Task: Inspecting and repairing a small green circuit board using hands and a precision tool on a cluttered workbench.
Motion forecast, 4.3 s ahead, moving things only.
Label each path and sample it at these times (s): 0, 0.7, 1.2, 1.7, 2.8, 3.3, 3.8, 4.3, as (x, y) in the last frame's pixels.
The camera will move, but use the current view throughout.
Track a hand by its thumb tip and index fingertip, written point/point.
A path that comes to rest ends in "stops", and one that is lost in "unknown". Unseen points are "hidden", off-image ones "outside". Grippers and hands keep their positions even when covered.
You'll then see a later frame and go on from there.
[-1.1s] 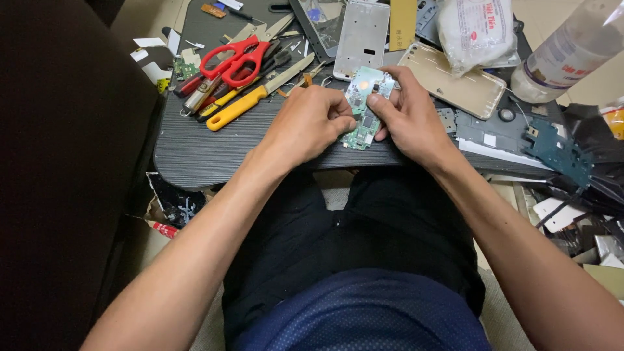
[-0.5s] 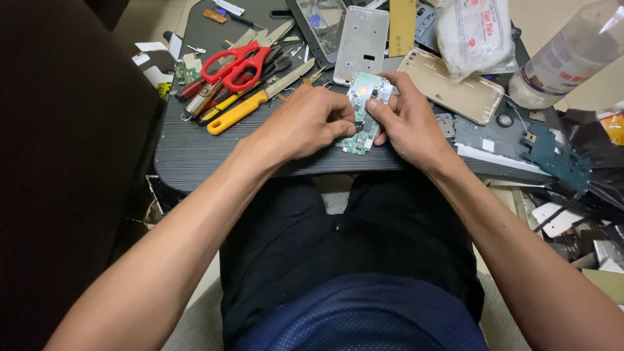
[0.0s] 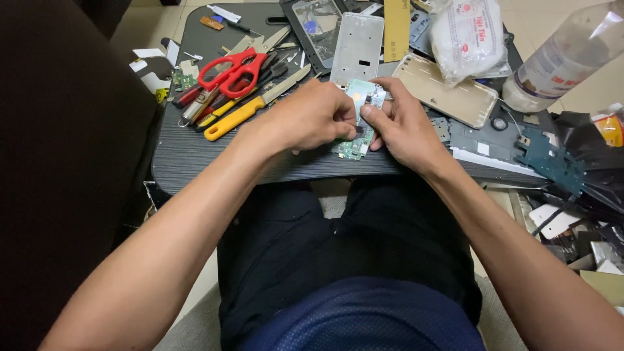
small green circuit board: (361, 119) (362, 115) (362, 113) (364, 112) (368, 105) (353, 139) (345, 147) (345, 147)
left hand: (350, 133)/(338, 138) (341, 140)/(341, 135) (331, 138)/(337, 137) (333, 140)/(333, 146) (337, 108)/(337, 112) (344, 108)/(340, 110) (334, 125)/(333, 125) (330, 128)/(330, 132)
right hand: (367, 109)/(372, 84) (371, 106)/(378, 84) (371, 106)/(380, 84) (373, 104)/(386, 82) (371, 107)/(393, 93) (364, 109)/(362, 112) (370, 125)/(371, 118) (367, 128)/(371, 119)

